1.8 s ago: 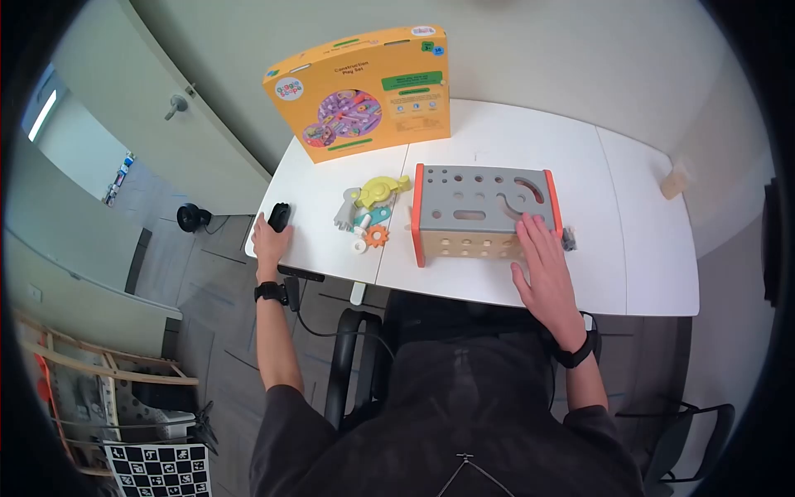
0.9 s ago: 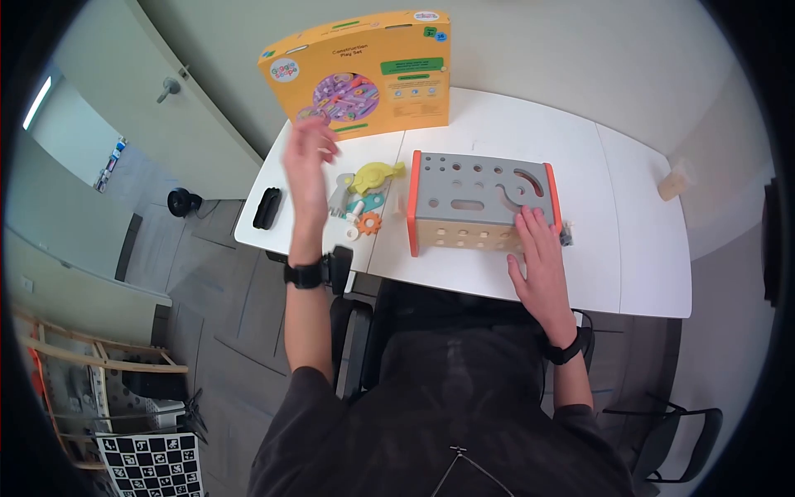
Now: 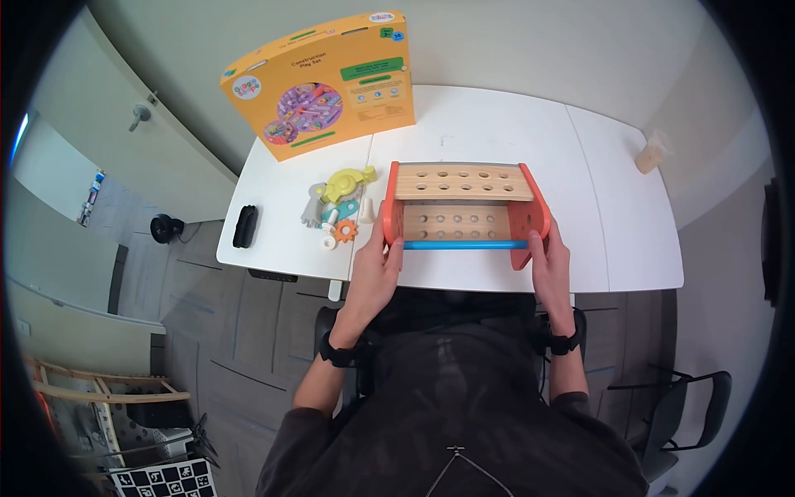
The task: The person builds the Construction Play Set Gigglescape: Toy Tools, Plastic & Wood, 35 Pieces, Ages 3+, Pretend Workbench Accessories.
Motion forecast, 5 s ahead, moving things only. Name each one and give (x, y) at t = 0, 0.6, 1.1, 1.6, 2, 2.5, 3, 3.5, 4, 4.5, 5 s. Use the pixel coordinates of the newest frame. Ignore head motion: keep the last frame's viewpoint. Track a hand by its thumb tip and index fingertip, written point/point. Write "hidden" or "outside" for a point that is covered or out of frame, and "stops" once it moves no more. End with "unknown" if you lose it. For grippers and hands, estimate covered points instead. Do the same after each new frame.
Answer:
white toy bolt: (329, 221) (329, 221) (331, 225) (333, 229) (332, 227) (386, 236) (444, 257) (351, 209) (362, 226) (371, 206) (378, 224)
white toy nut: (328, 242) hidden hidden hidden (339, 242) (396, 258) (447, 277) (367, 257) (452, 258) (419, 214) (423, 232)
left hand: (398, 244)/(386, 206) (332, 229)/(320, 219) (335, 226)/(320, 220) (336, 240)/(326, 229) (333, 239)/(325, 228) (389, 255)/(378, 234) (432, 273)/(425, 250) (346, 233)/(332, 207) (351, 235)/(355, 227) (368, 209)/(379, 212) (371, 229)/(381, 224)
right hand: (534, 231)/(538, 208) (547, 235)/(557, 208) (506, 268)/(504, 249) (481, 280)/(477, 263) (467, 284)/(460, 271) (426, 267)/(410, 281) (447, 262)/(427, 278) (389, 252)/(371, 254) (453, 262)/(450, 254) (422, 221)/(422, 213) (432, 235)/(431, 226)

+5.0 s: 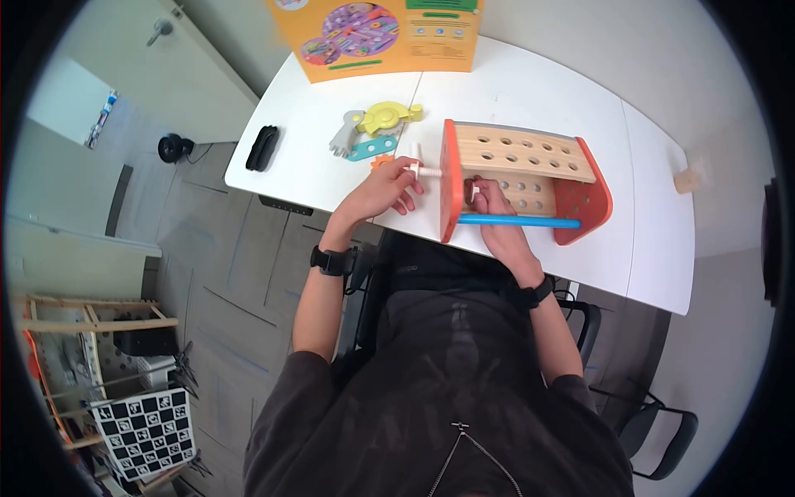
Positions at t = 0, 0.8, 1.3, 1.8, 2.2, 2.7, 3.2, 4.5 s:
white toy nut: (473, 191) (456, 180) hidden hidden hidden hidden hidden hidden
left hand: (411, 174)/(422, 171) (411, 180)/(422, 170) (413, 169)/(424, 174) (416, 177)/(426, 174) (417, 170)/(422, 179) (420, 173)/(421, 180) (419, 172)/(421, 189) (421, 168)/(417, 173)
right hand: (479, 196)/(477, 186) (456, 181)/(461, 175) (457, 182)/(461, 176) (461, 186)/(461, 178) (462, 189)/(460, 181) (455, 184)/(460, 185) stops

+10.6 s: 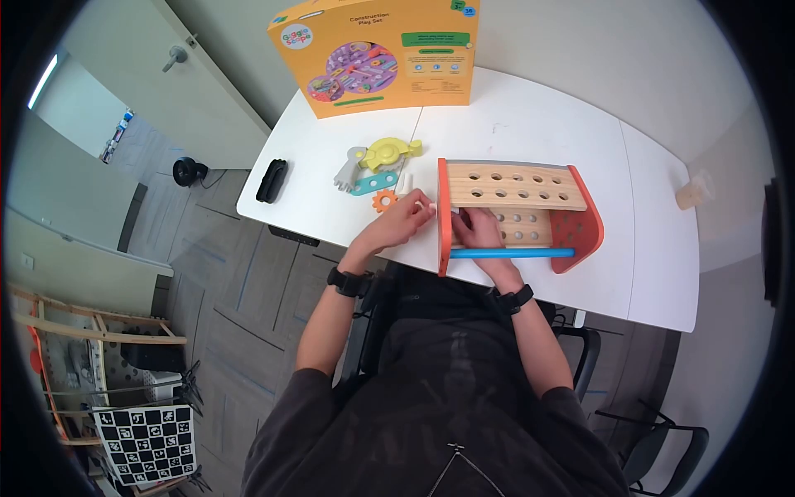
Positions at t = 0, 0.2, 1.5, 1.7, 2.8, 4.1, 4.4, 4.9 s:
wooden toy toolbox with orange ends: (517, 212) (517, 212) (517, 212) (517, 212) (516, 217) (518, 185) stops
left hand: (432, 206)/(429, 215) (430, 208)/(428, 217) (431, 218)/(428, 204) (433, 218)/(429, 204) (457, 205)/(444, 175) (429, 231)/(439, 185) (399, 207)/(404, 184) (407, 205)/(413, 195)
right hand: (453, 215)/(461, 213) (452, 216)/(460, 215) (454, 215)/(457, 205) (455, 214)/(457, 203) (586, 267)/(568, 258) (563, 247)/(565, 230) (575, 250)/(586, 229) (573, 265)/(570, 254)

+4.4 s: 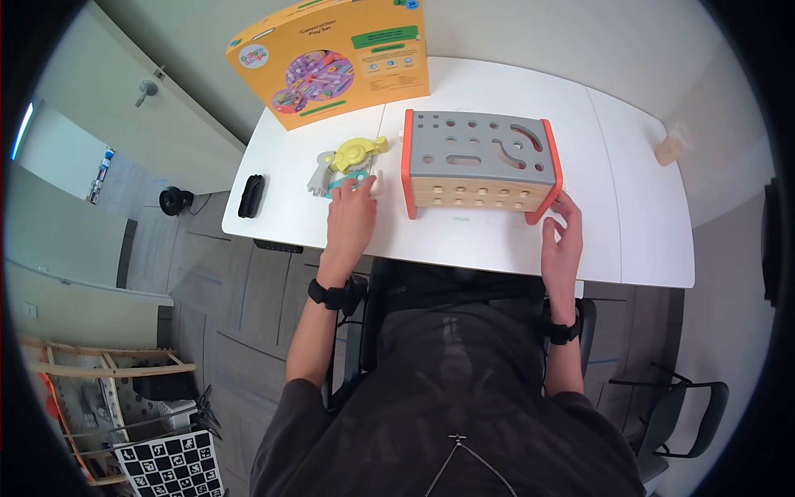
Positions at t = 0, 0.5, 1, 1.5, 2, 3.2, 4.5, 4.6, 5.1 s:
white toy bolt: (376, 185) (367, 189) (358, 193) (373, 203) (393, 215) (463, 202) (461, 196) stops
orange toy gear: (360, 199) (360, 199) (360, 199) (371, 201) (397, 216) (462, 210) (460, 192) stops
left hand: (370, 202)/(372, 180) (378, 200)/(382, 189) (361, 201)/(358, 187) (374, 209)/(366, 190) (404, 227)/(389, 191) (466, 219)/(459, 159) (459, 201)/(457, 162) stops
right hand: (550, 219)/(557, 196) (547, 233)/(542, 222) (524, 238)/(519, 230) (517, 241)/(511, 233) (458, 255)/(453, 237) (468, 220)/(469, 199) (469, 203)/(466, 184) stops

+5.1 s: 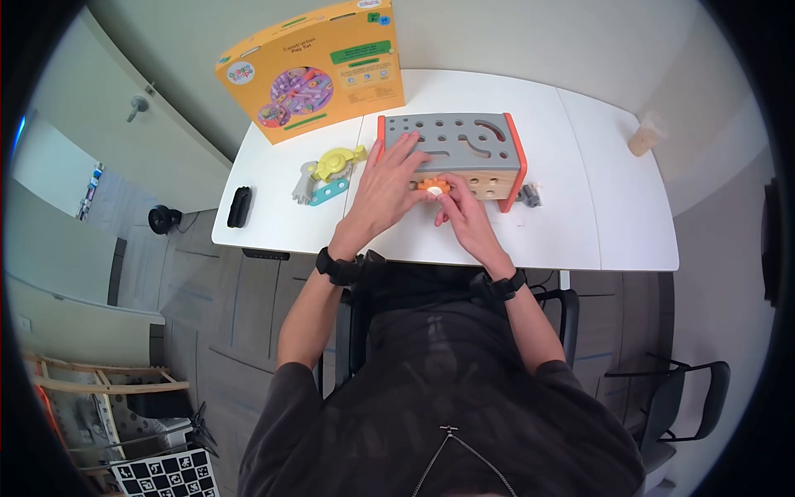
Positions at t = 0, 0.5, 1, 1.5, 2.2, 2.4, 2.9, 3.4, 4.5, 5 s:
wooden toy toolbox with orange ends: (450, 157) (447, 154) (450, 151) (450, 151) (442, 150) (442, 151) (437, 190) (448, 216) (457, 210) (457, 210)
white toy bolt: hidden hidden hidden hidden hidden hidden (413, 127) (432, 168) (441, 169) (441, 169)
white toy nut: hidden hidden hidden hidden hidden hidden (415, 132) (433, 172) (441, 172) (441, 172)
white toy bolt: (434, 191) (433, 189) (432, 188) (425, 189) (421, 190) (426, 185) (478, 166) (478, 206) (472, 209) hidden
orange toy gear: (434, 186) (432, 183) (433, 184) (426, 182) (422, 184) (425, 179) (493, 166) (491, 205) hidden hidden
gray toy nut: hidden hidden (519, 192) (519, 192) (519, 192) (519, 192) (519, 192) (519, 192) (511, 182) (491, 202)
left hand: (431, 196)/(426, 158) (436, 195)/(424, 157) (432, 194)/(423, 158) (425, 195)/(417, 159) (421, 196)/(415, 158) (410, 175)/(402, 137) (402, 210)/(400, 178) (412, 232)/(411, 202) (415, 197)/(409, 165) (482, 213)/(487, 211)
right hand: (443, 197)/(438, 180) (441, 195)/(437, 179) (442, 196)/(438, 178) (552, 175)/(557, 186) (470, 193)/(442, 173) (467, 196)/(450, 163) (480, 221)/(487, 195) (485, 235)/(479, 239) (510, 194)/(514, 177) (488, 222)/(489, 185)

